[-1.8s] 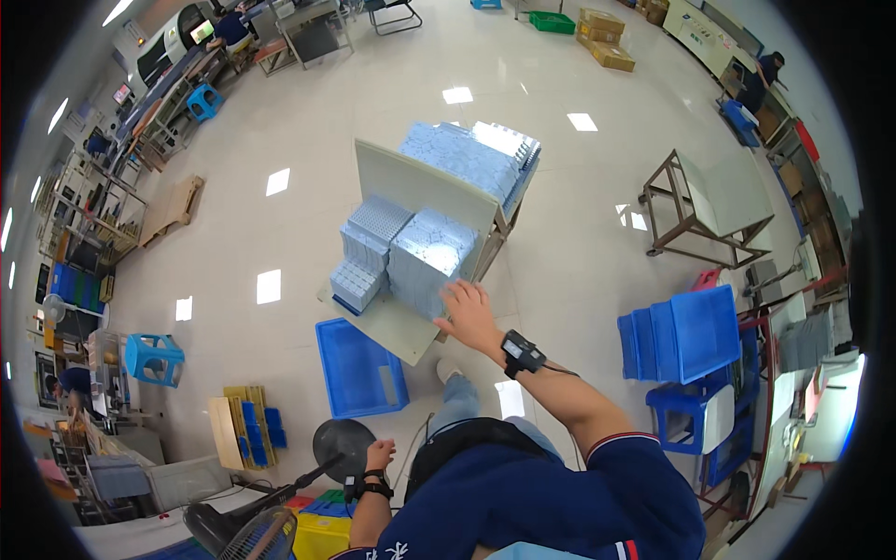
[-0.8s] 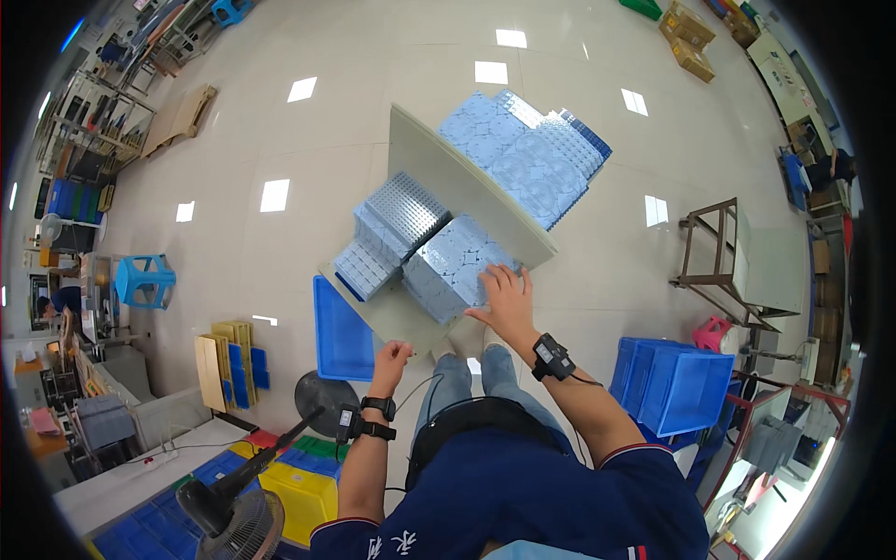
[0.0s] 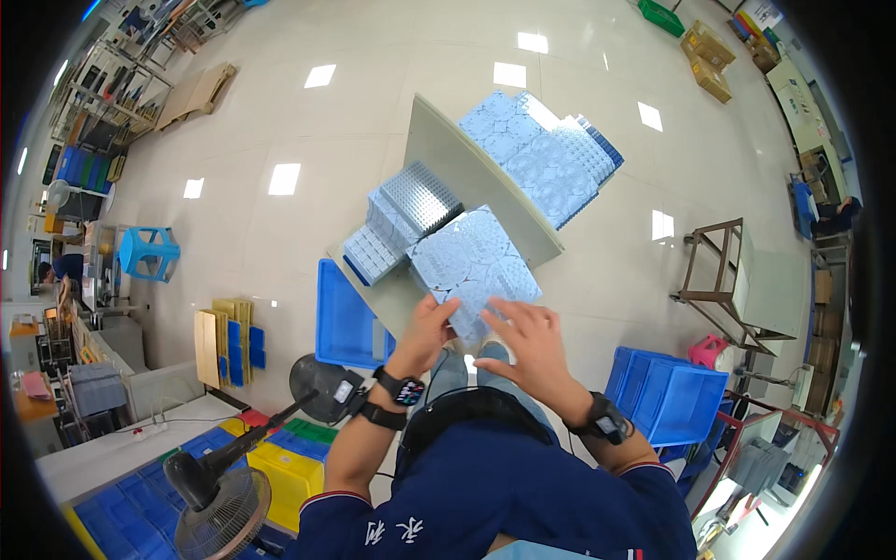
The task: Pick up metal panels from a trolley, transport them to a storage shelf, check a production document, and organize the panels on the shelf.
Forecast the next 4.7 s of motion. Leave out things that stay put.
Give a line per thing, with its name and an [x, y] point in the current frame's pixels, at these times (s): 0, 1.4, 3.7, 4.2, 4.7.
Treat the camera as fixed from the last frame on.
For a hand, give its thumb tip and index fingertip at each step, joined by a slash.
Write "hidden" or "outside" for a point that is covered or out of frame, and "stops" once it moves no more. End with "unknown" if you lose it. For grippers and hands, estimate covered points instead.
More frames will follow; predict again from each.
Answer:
thick stack of blue-filmed metal panels: hidden hidden [482, 261] [489, 277] [496, 286]
single blue-filmed metal panel: [475, 270] [458, 294] hidden hidden hidden
left hand: [456, 299]/[465, 287] [425, 347]/[437, 318] [449, 254]/[432, 240] [458, 279]/[442, 265] [465, 287]/[438, 283]
right hand: [491, 350]/[491, 313] [524, 326]/[512, 317] [509, 271]/[497, 284] [513, 283]/[497, 291] [526, 290]/[511, 294]

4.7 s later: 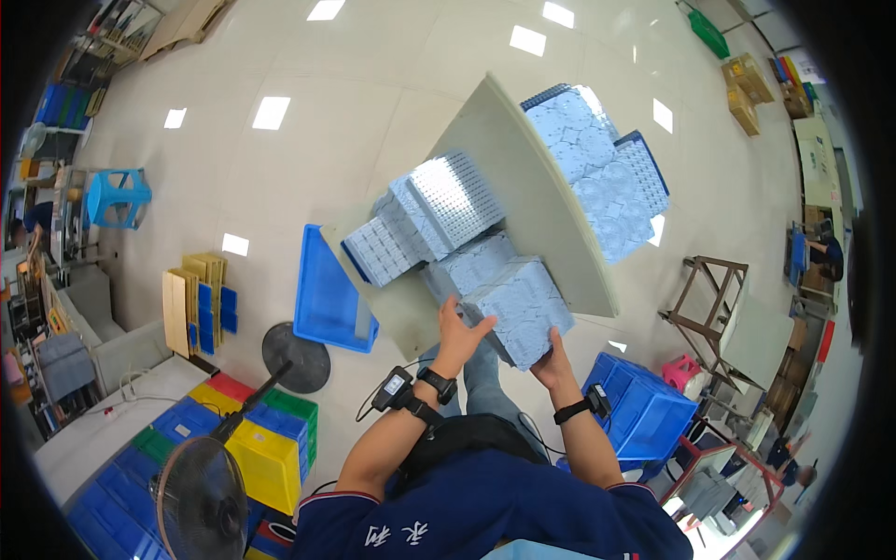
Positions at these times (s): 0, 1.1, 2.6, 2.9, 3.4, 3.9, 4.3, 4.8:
thick stack of blue-filmed metal panels: [519, 312] [520, 317] outside outside outside outside outside [197, 559]
left hand: [492, 318]/[457, 300] [494, 315]/[484, 312] outside outside outside outside outside outside
right hand: [553, 327]/[531, 319] [543, 334]/[527, 318] outside outside outside outside outside [193, 557]/[194, 551]

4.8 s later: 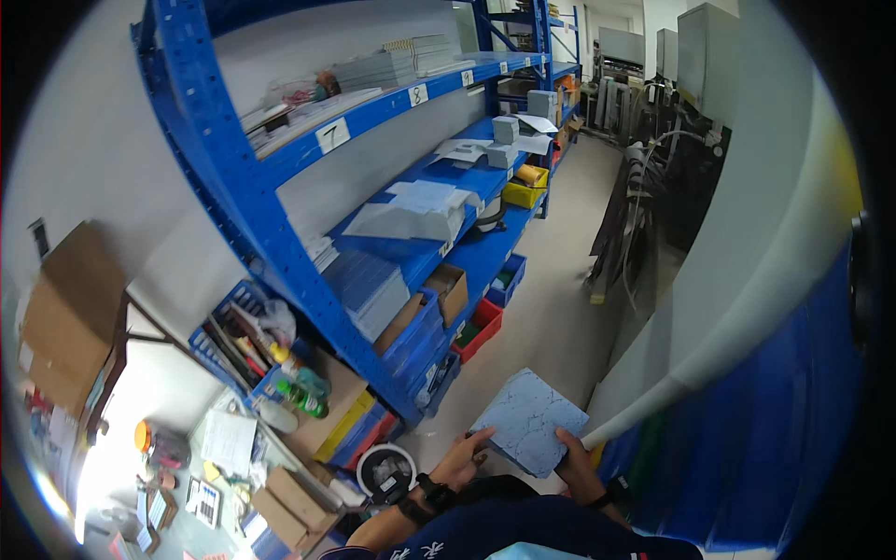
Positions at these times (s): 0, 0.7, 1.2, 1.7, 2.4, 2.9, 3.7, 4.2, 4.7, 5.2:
thick stack of blue-filmed metal panels: [529, 421] [553, 215] [525, 171] [493, 150] [478, 163] [484, 139] stops
production form in plastic sleeve: [440, 214] [440, 214] [440, 214] [440, 214] [440, 214] [440, 214] [455, 165] [463, 178] stops
left hand: [490, 431]/[489, 429] [532, 258]/[531, 268] [500, 222]/[506, 227] [478, 199]/[480, 204] [489, 219]/[485, 218] [471, 198]/[480, 192] [442, 201]/[433, 195] [436, 167]/[432, 165] unknown
right hand: [562, 433]/[548, 420] [579, 264]/[572, 267] [545, 204]/[539, 213] [508, 182]/[501, 193] [490, 189]/[487, 203] [489, 175]/[485, 199] [453, 139]/[445, 144] [483, 152]/[469, 154] stops

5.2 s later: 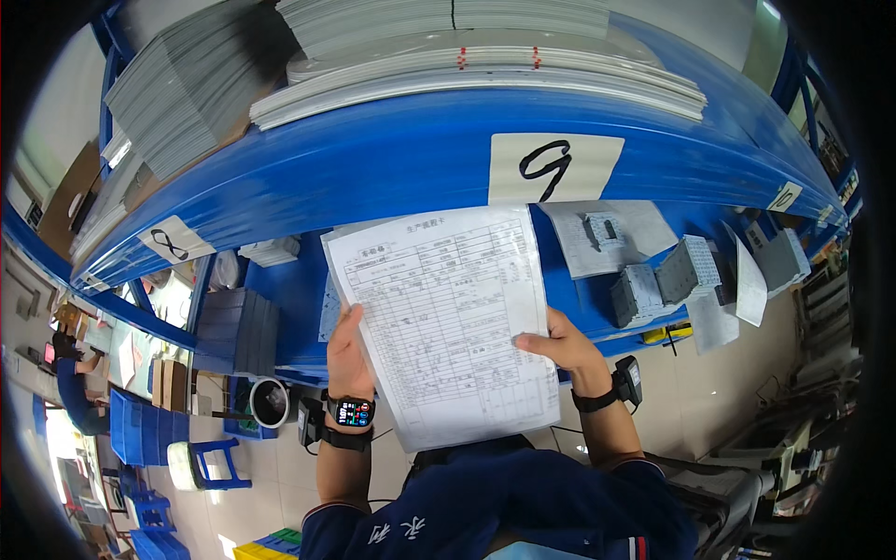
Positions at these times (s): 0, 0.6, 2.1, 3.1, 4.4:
thick stack of blue-filmed metal panels: [507, 344] [507, 344] [507, 344] [481, 319] [462, 325]
uneven stack of blue-filmed metal panels: [329, 309] [329, 309] [329, 309] [329, 309] [331, 338]
production form in plastic sleeve: [448, 325] [443, 328] [395, 486] [442, 429] [328, 428]
left hand: [353, 310]/[371, 281] [351, 310]/[367, 280] [403, 412]/[417, 410] [462, 361]/[466, 380] [375, 376]/[338, 352]
right hand: [517, 344]/[504, 305] [512, 343]/[500, 304] [566, 320]/[561, 321] [534, 348]/[526, 356] [346, 286]/[347, 276]

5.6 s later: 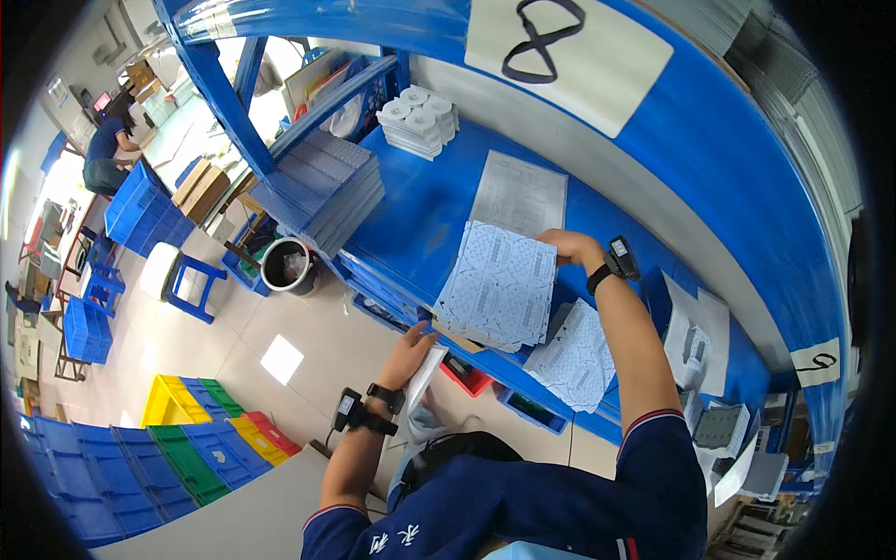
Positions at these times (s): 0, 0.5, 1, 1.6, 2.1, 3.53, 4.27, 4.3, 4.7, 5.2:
production form in plastic sleeve: [420, 389] [437, 394] [431, 390] [391, 407] [373, 419] [323, 345] [304, 330] [303, 330] [306, 326] [302, 313]
paper document in cloudy plastic sleeve: [521, 196] [521, 196] [521, 196] [521, 196] [521, 196] [530, 203] [455, 165] [451, 165] [438, 177] [400, 169]
left hand: [430, 335]/[432, 330] [448, 333]/[457, 334] [440, 329]/[434, 321] [335, 319]/[353, 323] [313, 335]/[334, 335] [305, 248]/[322, 250] [298, 230]/[313, 237] [298, 230]/[311, 237] [297, 228]/[306, 237] [290, 211]/[297, 221]
right hand: [529, 245]/[526, 257] [526, 265]/[528, 264] [526, 264]/[529, 266] [506, 350]/[522, 302] [515, 359]/[524, 321] [556, 231]/[567, 225] [506, 178]/[500, 176] [502, 180]/[496, 179] [487, 192]/[481, 189] [435, 195]/[433, 184]

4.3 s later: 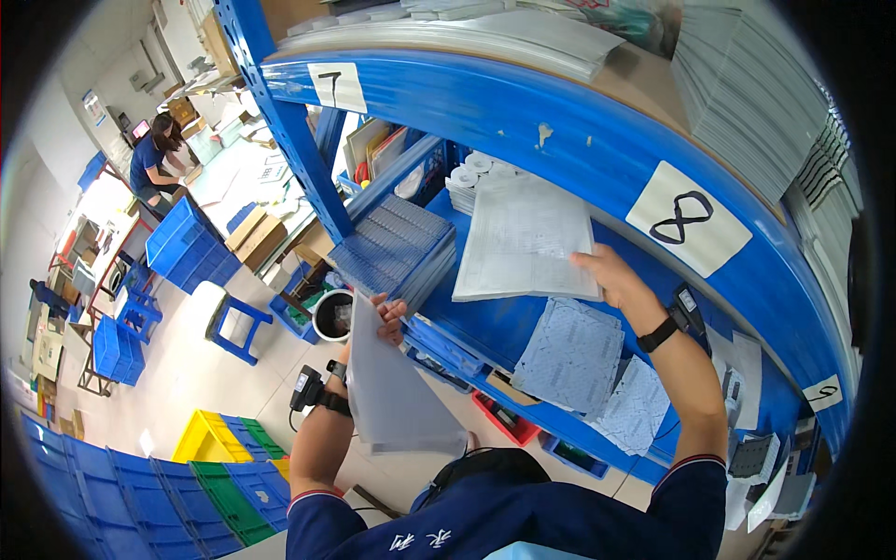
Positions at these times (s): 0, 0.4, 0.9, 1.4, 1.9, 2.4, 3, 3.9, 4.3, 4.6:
production form in plastic sleeve: [392, 392] [394, 388] [395, 378] [400, 386] [419, 389] [622, 348] [654, 327] [656, 340] stops
paper document in cloudy plastic sleeve: [526, 239] [517, 251] [481, 243] [443, 250] [446, 259] stops
left hand: [383, 296]/[397, 304] [380, 294]/[392, 304] [376, 278]/[387, 290] [383, 287]/[397, 295] [368, 267]/[386, 281] [441, 318]/[465, 321] [567, 442]/[569, 444] [596, 424]/[590, 424] [588, 430]/[581, 431] [584, 427]/[572, 423]
right hand: [573, 254]/[565, 251] [561, 266]/[553, 262] [514, 268]/[509, 256] [443, 271]/[446, 279] [505, 444]/[506, 400] [656, 352]/[644, 351] [675, 328]/[673, 330] [650, 440]/[647, 435] [639, 439]/[623, 439] [642, 437]/[625, 435]

